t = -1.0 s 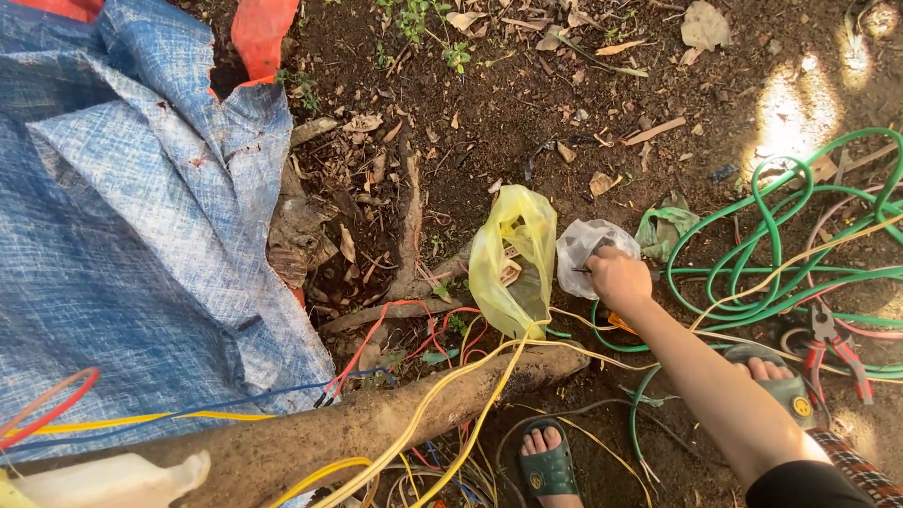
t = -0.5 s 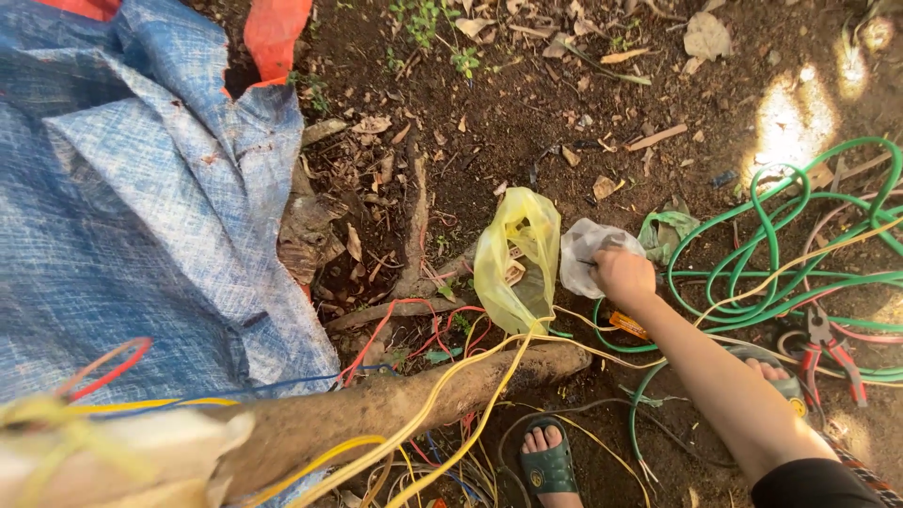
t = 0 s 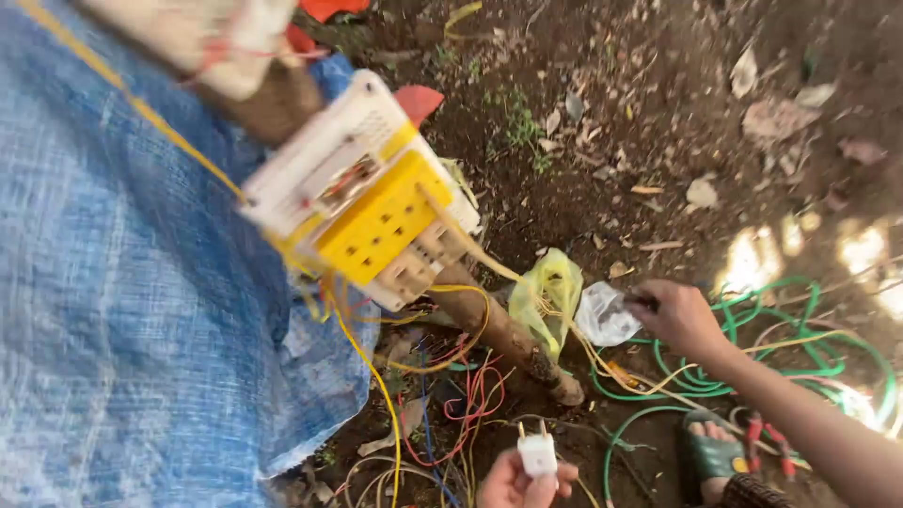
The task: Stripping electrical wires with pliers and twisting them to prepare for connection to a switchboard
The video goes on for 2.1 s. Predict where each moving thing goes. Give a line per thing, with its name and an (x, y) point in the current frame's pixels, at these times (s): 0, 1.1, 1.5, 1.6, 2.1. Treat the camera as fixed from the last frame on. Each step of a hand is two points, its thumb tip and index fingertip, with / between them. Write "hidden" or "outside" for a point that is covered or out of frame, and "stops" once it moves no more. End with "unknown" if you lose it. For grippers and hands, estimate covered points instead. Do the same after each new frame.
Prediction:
white two-pin plug: (536, 453) (580, 467) (597, 464) (605, 463) (606, 452)
left hand: (552, 467)/(548, 446) (603, 479)/(601, 456) (618, 483)/(614, 458) (626, 484)/(622, 464) (629, 473)/(624, 448)
right hand: (630, 309)/(631, 309) (604, 490)/(600, 475) (614, 487)/(613, 473) (628, 477)/(618, 467) (630, 468)/(627, 461)

